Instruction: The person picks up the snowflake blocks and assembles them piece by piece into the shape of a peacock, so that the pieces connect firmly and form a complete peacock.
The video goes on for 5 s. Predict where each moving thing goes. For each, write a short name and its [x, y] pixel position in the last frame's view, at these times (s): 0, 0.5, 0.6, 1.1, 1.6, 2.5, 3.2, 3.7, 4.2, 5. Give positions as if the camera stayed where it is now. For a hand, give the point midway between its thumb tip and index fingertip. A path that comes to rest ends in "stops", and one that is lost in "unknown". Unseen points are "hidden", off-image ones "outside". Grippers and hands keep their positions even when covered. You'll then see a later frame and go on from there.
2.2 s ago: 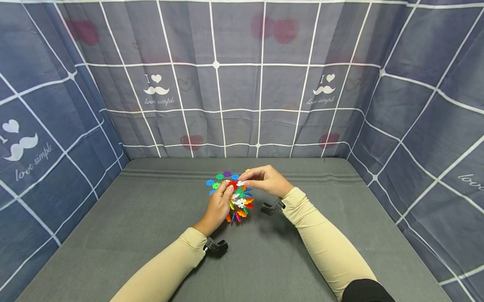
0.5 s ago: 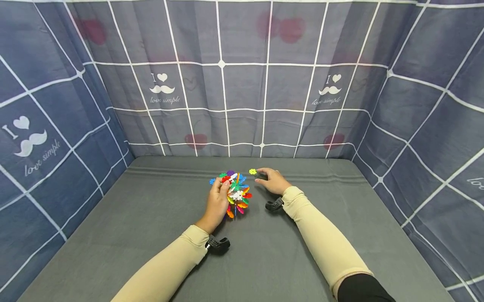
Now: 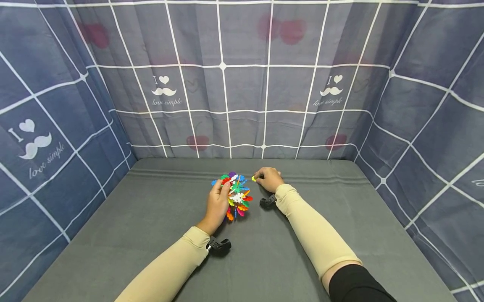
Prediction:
multicolored snowflake block assembly: [238, 200] [238, 200] [238, 200] [243, 203] [244, 203] [240, 195] [270, 194] [296, 196] stops
yellow snowflake block: [255, 179] [255, 182] [252, 179] [246, 179] [244, 181] [229, 173] [255, 172] [280, 176] [280, 180] hidden
left hand: [227, 185] [229, 185] [231, 185] [236, 190] [238, 191] [232, 184] [258, 180] [282, 183] [277, 190] [222, 197]
right hand: [252, 180] [252, 184] [251, 181] [247, 181] [242, 183] [247, 169] [276, 191] [299, 193] [299, 194] [273, 193]

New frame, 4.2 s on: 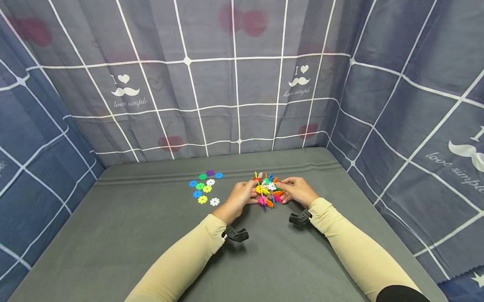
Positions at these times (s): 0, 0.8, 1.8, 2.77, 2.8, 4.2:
yellow snowflake block: [203, 200] [203, 200] [207, 195] [211, 197] [211, 197] [221, 185]
white snowflake block: [215, 201] [215, 201] [222, 194] [219, 198] [218, 198] [219, 192]
blue snowflake block: [197, 195] [197, 195] hidden hidden hidden [212, 196]
left hand: [255, 185] [200, 197] [206, 197] stops
right hand: [277, 186] [250, 188] [218, 193] [215, 198] [215, 198] [220, 192]

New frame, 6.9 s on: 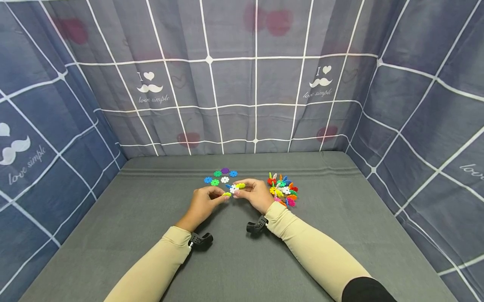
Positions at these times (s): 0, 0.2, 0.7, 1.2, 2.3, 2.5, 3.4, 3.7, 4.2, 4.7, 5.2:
yellow snowflake block: [240, 185] [241, 186] [240, 189] [240, 190] [232, 191] [232, 189] [216, 181] stops
white snowflake block: [234, 190] [233, 190] [232, 192] [233, 192] hidden hidden [215, 188] [215, 187] [217, 187] [218, 188] hidden
yellow snowflake block: [227, 194] [227, 194] [229, 196] [230, 196] [225, 201] [224, 202] [213, 195] [214, 194] [216, 194] stops
white snowflake block: [225, 180] [225, 180] [225, 180] [225, 180] [225, 180] [225, 180] [224, 180] [226, 191] [227, 182] stops
left hand: [224, 198] [225, 198] [226, 199] [228, 199] [226, 193] [225, 191] [210, 183] [211, 183] [212, 183] stops
right hand: [232, 189] [232, 189] [230, 193] [230, 193] [225, 191] [225, 191] [220, 185] [224, 192] [226, 183] stops

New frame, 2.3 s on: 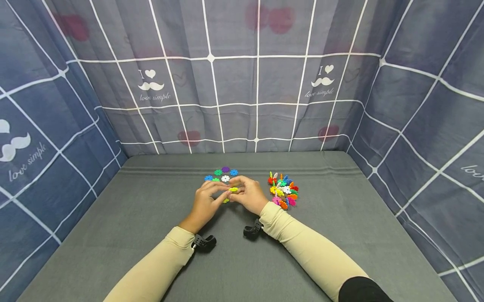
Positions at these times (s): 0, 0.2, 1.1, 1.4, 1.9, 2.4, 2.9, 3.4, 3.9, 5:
yellow snowflake block: [234, 190] [233, 188] [217, 180] [218, 180] [219, 180] [219, 182] [221, 180] [224, 186] [227, 184] [248, 184]
yellow snowflake block: [226, 200] [225, 201] [214, 194] [215, 193] [218, 192] [218, 194] [219, 192] [224, 199] [228, 198] [249, 197]
white snowflake block: [225, 178] [225, 178] [225, 179] [227, 191] [228, 181] [227, 183] [228, 182] [231, 186] [236, 185] [256, 186]
left hand: [227, 192] [226, 190] [211, 182] [212, 182] [213, 182] [214, 183] [216, 182] [222, 188] [227, 187] [250, 187]
right hand: [226, 190] [226, 190] [221, 184] [225, 191] [227, 182] [225, 183] [226, 183] [230, 186] [288, 177] [287, 184]

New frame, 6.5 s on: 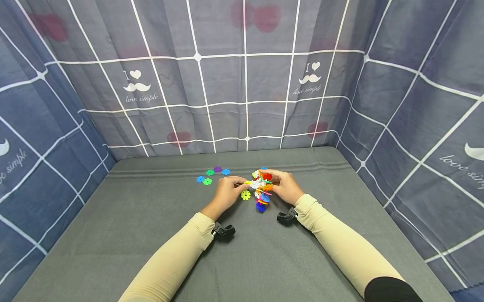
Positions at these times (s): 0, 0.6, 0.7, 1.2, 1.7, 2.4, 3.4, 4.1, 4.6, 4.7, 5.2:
yellow snowflake block: [247, 182] [247, 182] [247, 182] [249, 182] [255, 180] [268, 180] hidden [270, 180] stops
yellow snowflake block: [246, 195] [245, 195] [244, 194] [246, 194] [248, 192] [257, 186] stops
white snowflake block: [254, 184] [254, 184] [254, 184] [256, 184] [262, 184] [272, 189] hidden [273, 189] stops
blue snowflake block: [200, 179] [200, 179] [200, 179] [200, 179] [200, 179] hidden [199, 181] [200, 181] [203, 184] [204, 184] [212, 183]
light green snowflake block: [207, 181] [207, 181] [207, 181] [207, 181] [207, 181] [207, 181] [207, 181] [207, 183] [216, 188] [217, 189] [220, 184]
left hand: [248, 185] [247, 185] [248, 185] [249, 185] [249, 180] [213, 174] [198, 181] [199, 182] [202, 184] [203, 185] [209, 185]
right hand: [262, 180] [261, 180] [261, 181] [263, 180] [271, 182] [278, 186] [250, 176] [205, 186] [209, 192] [210, 190] [217, 182]

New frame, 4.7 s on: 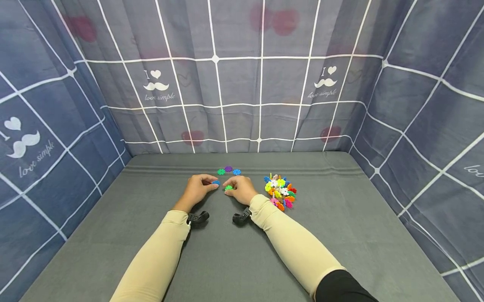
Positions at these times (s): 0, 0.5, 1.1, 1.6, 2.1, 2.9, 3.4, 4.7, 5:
blue snowflake block: [216, 182] [224, 182] [226, 186] [233, 177] [236, 176] [235, 176] [236, 177] [246, 182] [245, 181]
light green snowflake block: [228, 188] [231, 183] [229, 190] [235, 182] [239, 179] [233, 180] [233, 182] [239, 182] [237, 180]
dark green snowflake block: [221, 172] [221, 172] [221, 172] [221, 172] [221, 173] [228, 181] [230, 182] [234, 183] [234, 183]
left hand: [215, 183] [221, 184] [223, 188] [218, 174] [220, 174] [225, 183] [227, 184] [227, 172] [224, 179]
right hand: [221, 189] [228, 182] [227, 187] [232, 182] [237, 178] stops

